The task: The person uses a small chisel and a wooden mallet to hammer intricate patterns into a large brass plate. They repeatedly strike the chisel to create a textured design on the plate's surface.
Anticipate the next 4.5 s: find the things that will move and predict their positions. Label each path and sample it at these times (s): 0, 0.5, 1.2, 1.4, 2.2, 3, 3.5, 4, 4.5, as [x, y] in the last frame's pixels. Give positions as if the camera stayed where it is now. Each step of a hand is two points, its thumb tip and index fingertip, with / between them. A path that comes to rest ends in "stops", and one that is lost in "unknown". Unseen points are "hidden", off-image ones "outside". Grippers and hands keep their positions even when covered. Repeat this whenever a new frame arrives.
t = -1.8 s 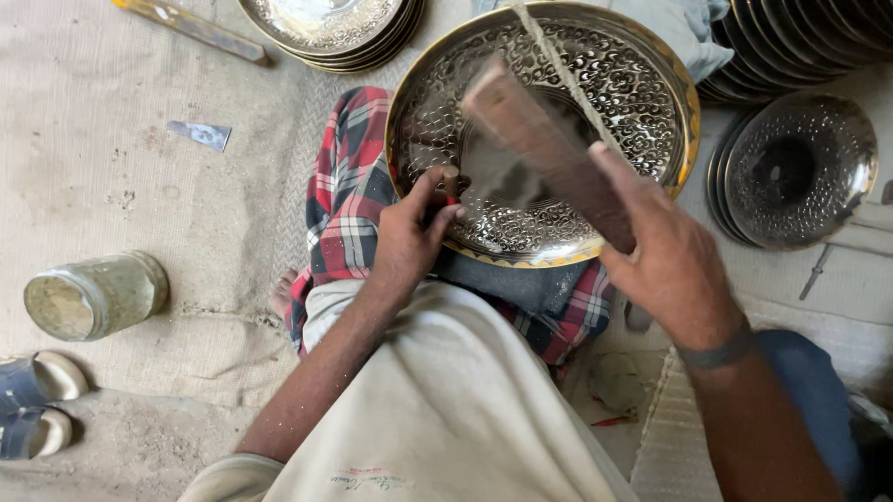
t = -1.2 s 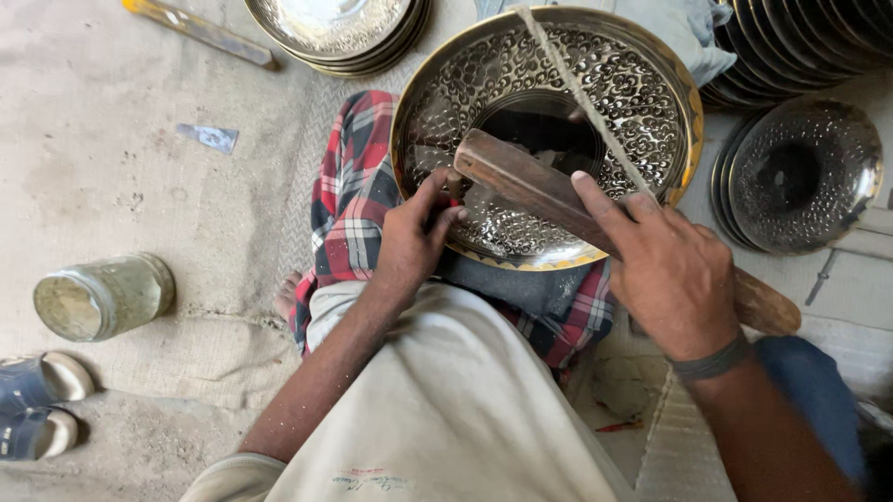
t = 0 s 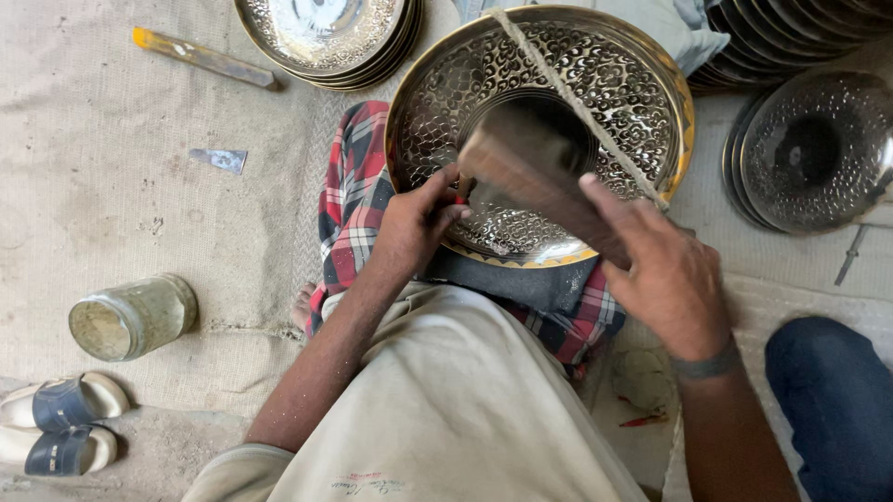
wooden mallet stick: [562, 204] [560, 206] [633, 166] [552, 211] [588, 255] [581, 225] [573, 240] [591, 222] [564, 243]
small chisel with red band: [462, 194] [463, 194] [456, 188] [438, 191] [469, 184] [483, 189] [483, 193] [481, 189] [481, 197]
left hand: [466, 211]/[458, 166] [465, 211]/[458, 167] [459, 208]/[453, 166] [443, 198]/[442, 174] [471, 208]/[478, 161] [477, 211]/[493, 169] stops
right hand: [606, 253]/[587, 171] [595, 254]/[599, 164] [606, 240]/[644, 157] [594, 271]/[590, 186] [564, 304]/[607, 256] [585, 284]/[613, 224] [588, 284]/[618, 226] [586, 283]/[618, 226] [587, 293]/[616, 235]

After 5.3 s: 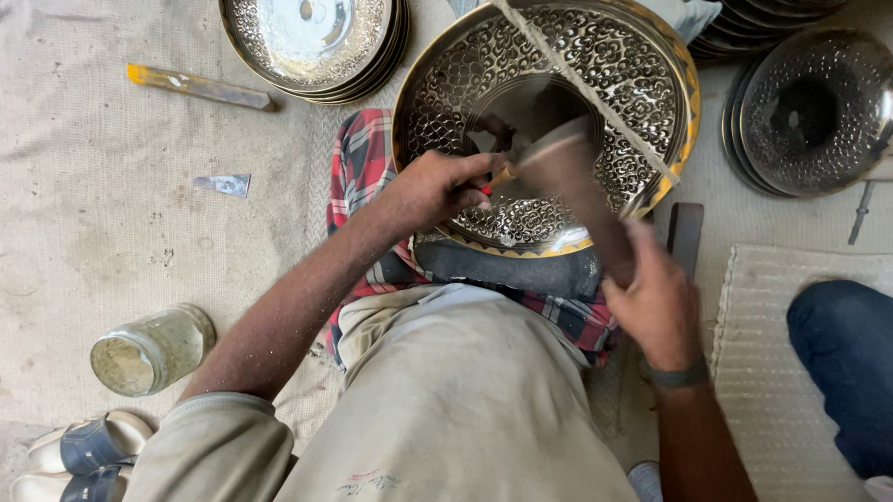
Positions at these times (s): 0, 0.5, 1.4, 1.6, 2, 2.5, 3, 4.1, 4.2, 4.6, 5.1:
wooden mallet stick: [593, 216] [631, 218] [599, 222] [666, 201] [597, 221] [578, 238] [588, 228] hidden hidden hidden hidden
small chisel with red band: [493, 183] [491, 184] [487, 186] [489, 187] [489, 190] [488, 192] [489, 191] [525, 287] [513, 316] [434, 356] [467, 342]
large patterned brass plate: [544, 125] [544, 125] [544, 125] [544, 125] [544, 125] [544, 125] [544, 125] [496, 146] [489, 193] [404, 252] [462, 251]
left hand: [490, 207]/[509, 163] [485, 207]/[506, 163] [485, 207]/[494, 163] [487, 210]/[501, 166] [485, 212]/[501, 168] [480, 212]/[500, 170] [476, 211]/[502, 171] [490, 291]/[533, 271] [480, 316]/[525, 301] [405, 361]/[443, 349] [443, 345]/[479, 341]
right hand: [605, 270]/[638, 214] [606, 274]/[634, 215] [603, 275]/[634, 216] [603, 259]/[641, 209] [602, 282]/[627, 220] [595, 287]/[617, 227] [602, 285]/[631, 225] [605, 338]/[640, 319] [599, 358]/[629, 341] [610, 372]/[636, 357] [622, 368]/[641, 354]

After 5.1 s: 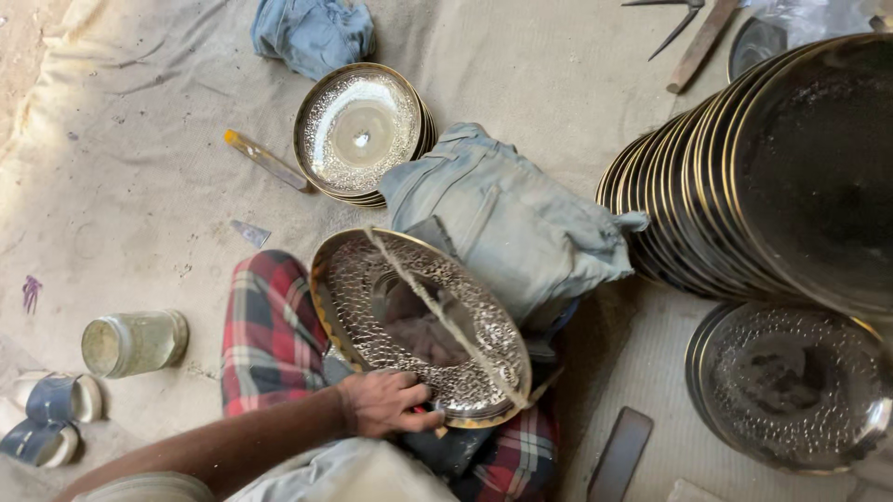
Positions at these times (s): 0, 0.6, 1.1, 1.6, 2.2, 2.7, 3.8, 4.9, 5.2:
wooden mallet stick: hidden hidden hidden hidden [803, 373] [729, 291] [738, 314] [698, 337] [658, 343]
small chisel with red band: [430, 420] [401, 322] [372, 223] [309, 269] [545, 247] [547, 259] [550, 258] [548, 266] [547, 268]
large patterned brass plate: [420, 328] [538, 287] [494, 256] [540, 204] stops
left hand: [407, 423]/[442, 418] [511, 370]/[528, 353] [394, 223]/[378, 222] [322, 279]/[306, 260] [544, 271]/[558, 228] [544, 285]/[563, 238] [543, 281]/[569, 233] [540, 287]/[577, 246] [536, 282]/[577, 248]
right hand: [601, 441]/[619, 424] [625, 416]/[638, 396] [590, 286]/[591, 279] [627, 395]/[640, 386] [696, 399]/[750, 382] [672, 345]/[716, 303] [688, 367]/[741, 322] [660, 385]/[711, 344] [654, 398]/[700, 354]

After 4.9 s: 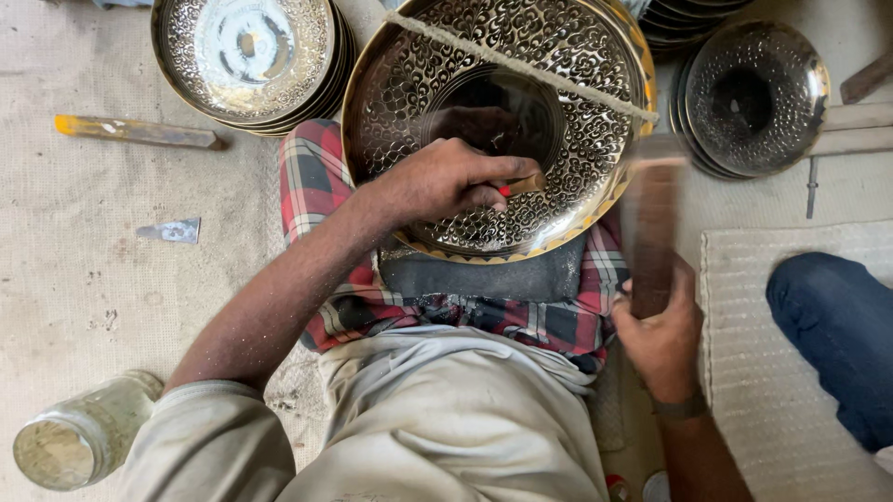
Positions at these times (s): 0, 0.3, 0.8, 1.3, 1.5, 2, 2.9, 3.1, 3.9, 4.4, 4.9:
wooden mallet stick: [653, 244] [619, 255] [635, 232] [578, 181] [578, 170] [641, 139] [572, 169] [677, 144] [707, 184] [728, 187] [626, 219]
left hand: [509, 210]/[539, 165] [504, 205]/[539, 167] [507, 207]/[512, 162] [513, 206]/[509, 174] [511, 206]/[512, 164] [508, 208]/[517, 161] [512, 209]/[523, 160] [514, 214]/[526, 163] [516, 221]/[530, 170] stops
right hand: [623, 293]/[665, 249] [619, 307]/[656, 257] [633, 286]/[674, 233] [631, 236]/[629, 165] [633, 234]/[637, 158] [612, 210]/[652, 137] [618, 238]/[628, 168] [622, 229]/[648, 164] [652, 233]/[697, 182] [657, 239]/[703, 197] [654, 264]/[666, 206]

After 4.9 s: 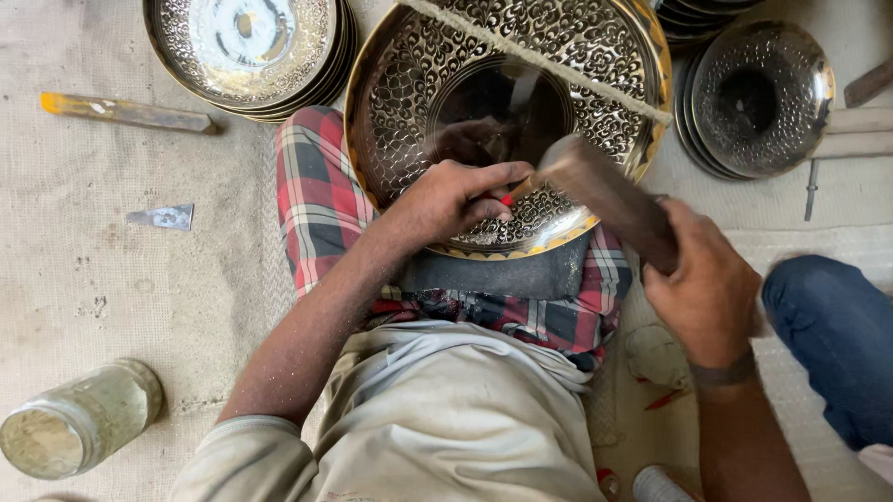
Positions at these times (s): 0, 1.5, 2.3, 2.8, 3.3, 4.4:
wooden mallet stick: [624, 212] [730, 223] [602, 170] [581, 172] [579, 171] [627, 183]
small chisel with red band: [515, 194] [505, 174] [505, 175] [504, 182] stops
left hand: [509, 214]/[531, 162] [505, 201]/[512, 140] [504, 201]/[516, 148] [504, 202]/[518, 156] [503, 204]/[519, 152] [503, 206]/[524, 156]
right hand: [650, 258]/[665, 200] [637, 257]/[681, 215] [629, 236]/[656, 172] [627, 230]/[638, 172] [625, 228]/[633, 170] [624, 238]/[652, 182]

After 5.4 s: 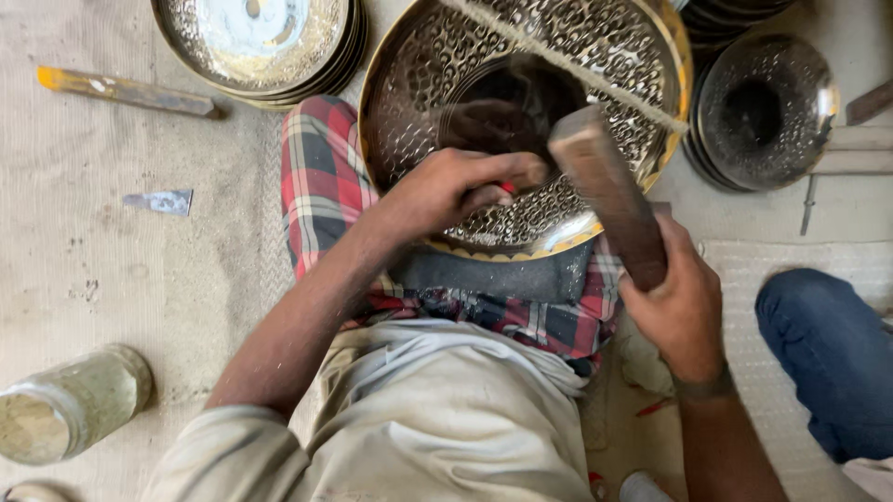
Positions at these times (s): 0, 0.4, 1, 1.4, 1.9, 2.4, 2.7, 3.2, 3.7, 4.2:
wooden mallet stick: [621, 209] [699, 178] [654, 171] [617, 182] [619, 189] [589, 184] [622, 180] [594, 227] [631, 238] [636, 222]
small chisel with red band: [516, 183] [510, 186] [512, 190] [512, 190] [506, 191] [506, 190] [504, 191] [505, 195] [513, 206] [513, 204]
left hand: [510, 204]/[536, 158] [506, 212]/[525, 162] [504, 212]/[528, 161] [504, 213]/[530, 163] [503, 212]/[521, 162] [499, 210]/[522, 161] [497, 212]/[521, 164] [497, 213]/[521, 168] [503, 227]/[527, 178] [501, 225]/[526, 177]
right hand: [628, 274]/[658, 215] [600, 245]/[638, 214] [617, 256]/[647, 202] [620, 253]/[653, 197] [621, 261]/[652, 204] [622, 259]/[638, 198] [616, 261]/[636, 204] [625, 297]/[651, 240] [631, 281]/[667, 239] [632, 267]/[662, 216]

